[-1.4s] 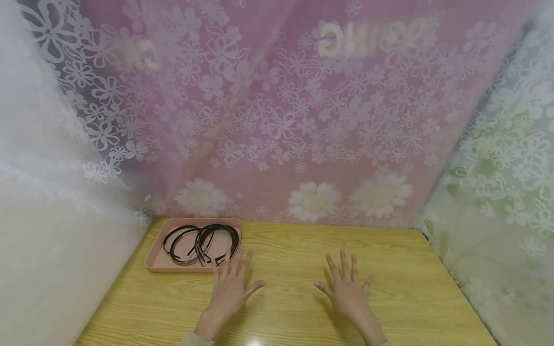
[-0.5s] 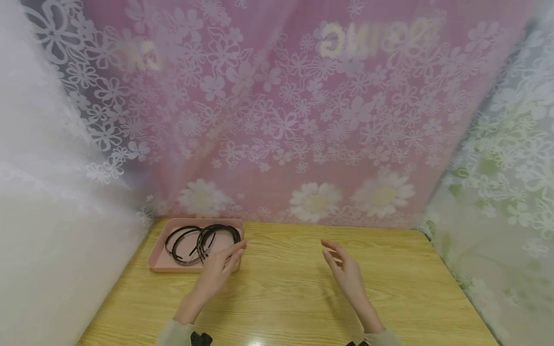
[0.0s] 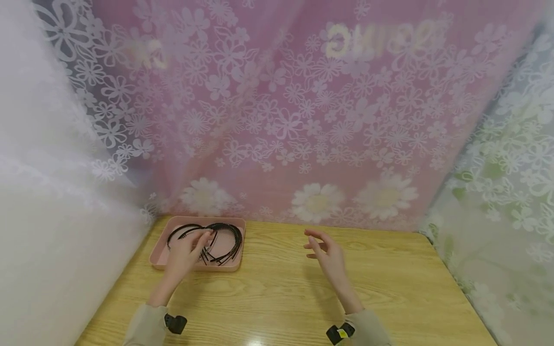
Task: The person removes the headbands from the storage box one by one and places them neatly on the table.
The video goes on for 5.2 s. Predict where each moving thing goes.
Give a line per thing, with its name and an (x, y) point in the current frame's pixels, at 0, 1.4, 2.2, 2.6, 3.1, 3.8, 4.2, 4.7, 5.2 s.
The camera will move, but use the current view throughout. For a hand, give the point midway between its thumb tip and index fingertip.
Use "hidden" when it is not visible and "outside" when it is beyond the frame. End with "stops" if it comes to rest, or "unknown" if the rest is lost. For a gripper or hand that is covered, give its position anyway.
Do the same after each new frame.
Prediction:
pink plastic tray: (199, 243) (199, 243) (199, 243) (202, 243) (209, 243) (214, 244) (216, 245) (219, 245) (225, 246)
left hand: (219, 234) (161, 241) (161, 245) (165, 247) (171, 247) (177, 248) (179, 248) (182, 249) (188, 248)
right hand: (313, 235) (253, 244) (247, 249) (251, 249) (258, 250) (264, 251) (266, 251) (269, 252) (273, 252)

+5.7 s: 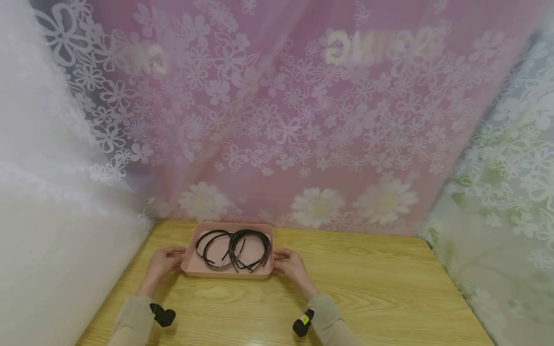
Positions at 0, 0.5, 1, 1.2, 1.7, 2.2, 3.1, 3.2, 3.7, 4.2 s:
pink plastic tray: (229, 250) (237, 250) (244, 249) (245, 249) (248, 250) (253, 251) (264, 251) (266, 251) (273, 251) (279, 252)
left hand: (192, 252) (201, 251) (209, 250) (210, 250) (212, 250) (216, 251) (227, 251) (229, 251) (237, 251) (242, 250)
right hand: (278, 258) (286, 258) (294, 258) (295, 257) (297, 257) (302, 259) (314, 260) (315, 260) (323, 260) (327, 260)

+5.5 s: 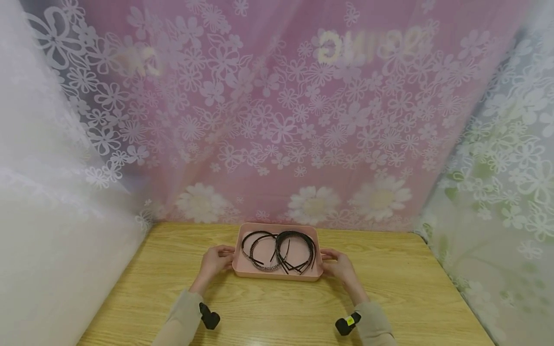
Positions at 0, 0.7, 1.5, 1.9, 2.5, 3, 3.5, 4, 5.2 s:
pink plastic tray: (278, 252) (277, 257) (279, 264) (279, 267) (280, 274) stops
left hand: (240, 252) (240, 258) (239, 266) (238, 270) (238, 276) (238, 280) (239, 280) (245, 260) (252, 266)
right hand: (325, 257) (327, 263) (329, 271) (330, 274) (332, 281) (332, 284) (333, 285) (332, 285) (336, 264)

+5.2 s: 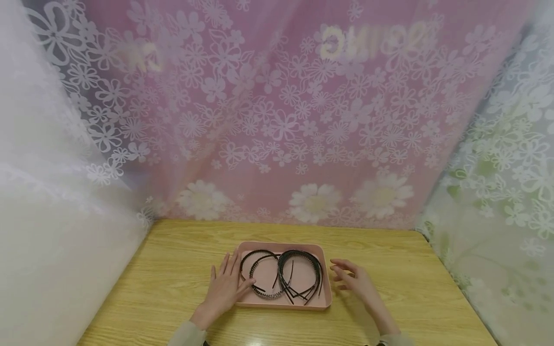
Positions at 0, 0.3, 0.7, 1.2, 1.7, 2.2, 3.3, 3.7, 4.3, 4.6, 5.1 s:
black toothed headband: (299, 273) (299, 273) (299, 273) (299, 273) (298, 273) (296, 274) (298, 268) (300, 259) (308, 254) (313, 251) (324, 243)
right hand: (338, 262) (335, 251) (322, 241) (310, 246) (310, 255) (310, 255) (312, 247) (316, 239) (323, 233) (330, 230) (341, 223)

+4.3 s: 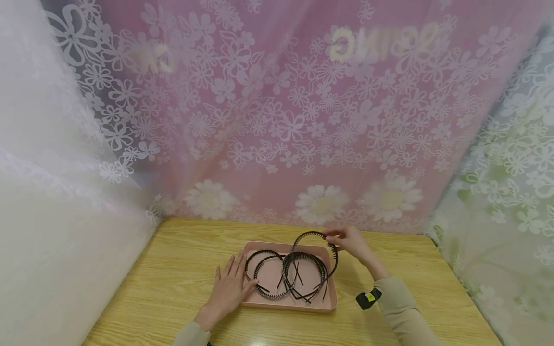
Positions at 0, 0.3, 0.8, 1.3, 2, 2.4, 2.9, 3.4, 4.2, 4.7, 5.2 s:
black toothed headband: (315, 256) (320, 253) (332, 246) (347, 242) (356, 243) (354, 247) (351, 248) (348, 250) stops
right hand: (330, 235) (336, 232) (348, 226) (361, 222) (366, 222) (364, 227) (361, 229) (358, 232) (356, 233) (355, 234) (358, 225)

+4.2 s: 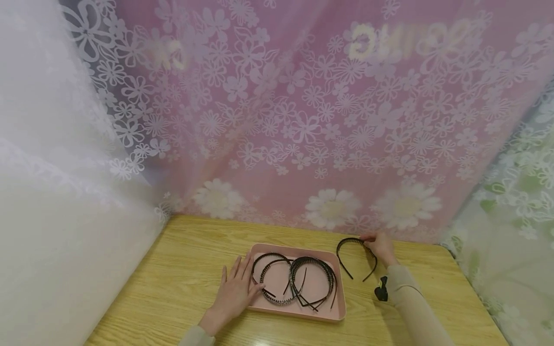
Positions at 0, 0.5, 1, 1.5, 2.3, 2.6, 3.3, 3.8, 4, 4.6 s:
right hand: (368, 240) (367, 240) (371, 232) (372, 230) (361, 234) (354, 234) (329, 241) (315, 250) (312, 253) (313, 260)

